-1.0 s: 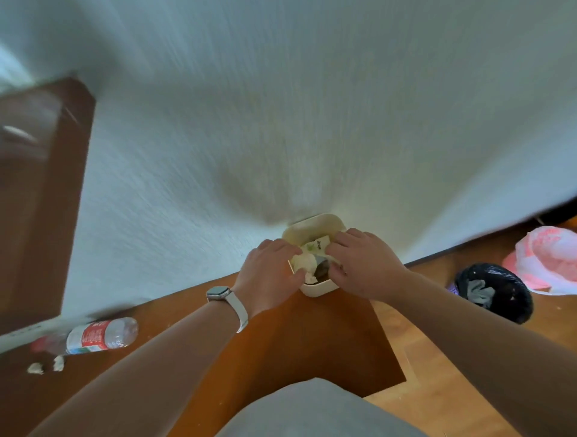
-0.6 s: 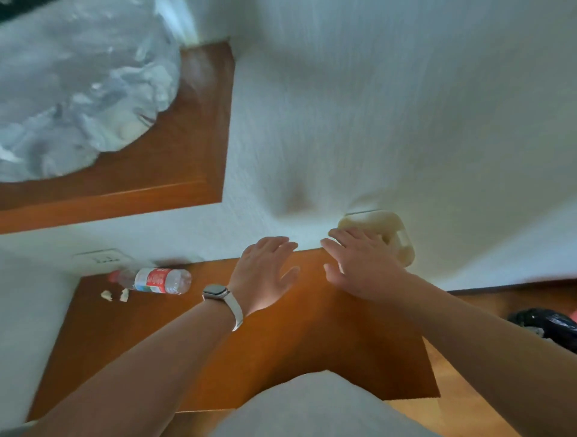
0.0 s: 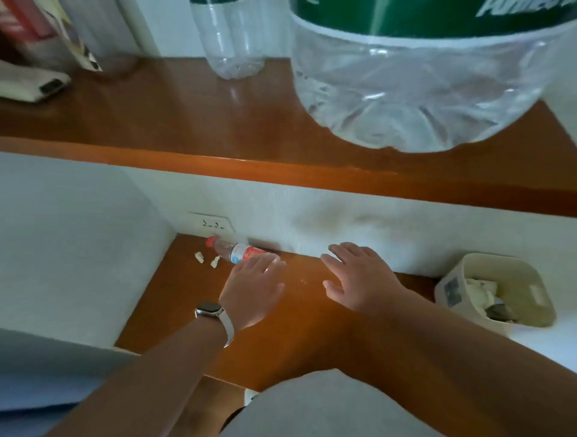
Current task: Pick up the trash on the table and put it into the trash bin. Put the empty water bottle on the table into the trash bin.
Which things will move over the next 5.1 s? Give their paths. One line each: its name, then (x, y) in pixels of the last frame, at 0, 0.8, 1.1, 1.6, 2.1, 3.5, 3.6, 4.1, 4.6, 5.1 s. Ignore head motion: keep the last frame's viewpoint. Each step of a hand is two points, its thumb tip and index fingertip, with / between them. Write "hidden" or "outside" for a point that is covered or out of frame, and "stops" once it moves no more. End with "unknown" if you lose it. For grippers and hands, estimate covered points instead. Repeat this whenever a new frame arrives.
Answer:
small crumpled white paper scrap: (199, 258) (199, 258) (192, 270) (195, 298) (226, 284) (499, 303) (498, 306) hidden hidden hidden
small twisted white paper scrap: (215, 261) (215, 261) (213, 265) hidden hidden (534, 290) (533, 289) hidden hidden hidden
left hand: (281, 285)/(282, 267) (189, 274)/(199, 250) (183, 277)/(195, 265) (186, 298)/(189, 294) (220, 284)/(223, 282) (512, 305)/(507, 299) (513, 308)/(506, 300) (475, 300)/(471, 282) (346, 287)/(345, 256) (234, 287)/(232, 269)
right hand: (326, 282)/(327, 261) (198, 282)/(198, 270) (198, 279)/(197, 265) (217, 291)/(213, 284) (244, 292)/(246, 288) (539, 312)/(536, 312) (540, 312)/(536, 311) (509, 303)/(511, 307) (388, 295)/(387, 269) (268, 281)/(271, 262)

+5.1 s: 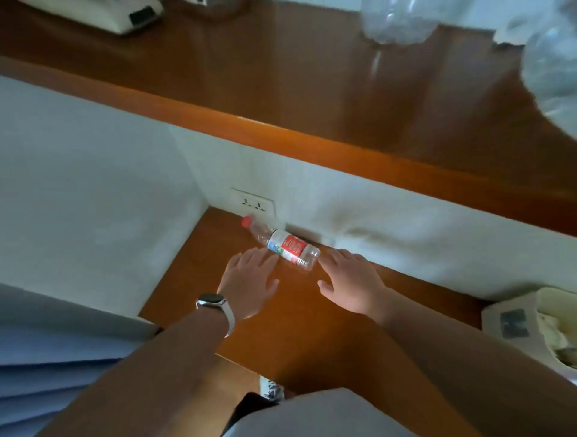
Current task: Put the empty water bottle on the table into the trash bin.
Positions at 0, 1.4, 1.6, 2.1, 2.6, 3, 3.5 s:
empty plastic bottle with red cap and label: (283, 243) (279, 251) (296, 251) (416, 294) outside outside outside
left hand: (278, 279)/(275, 258) (282, 257)/(283, 246) (301, 265)/(301, 248) (451, 335)/(438, 302) outside outside outside
right hand: (317, 279)/(320, 258) (276, 270)/(288, 253) (300, 269)/(305, 268) (431, 345)/(427, 341) outside outside outside

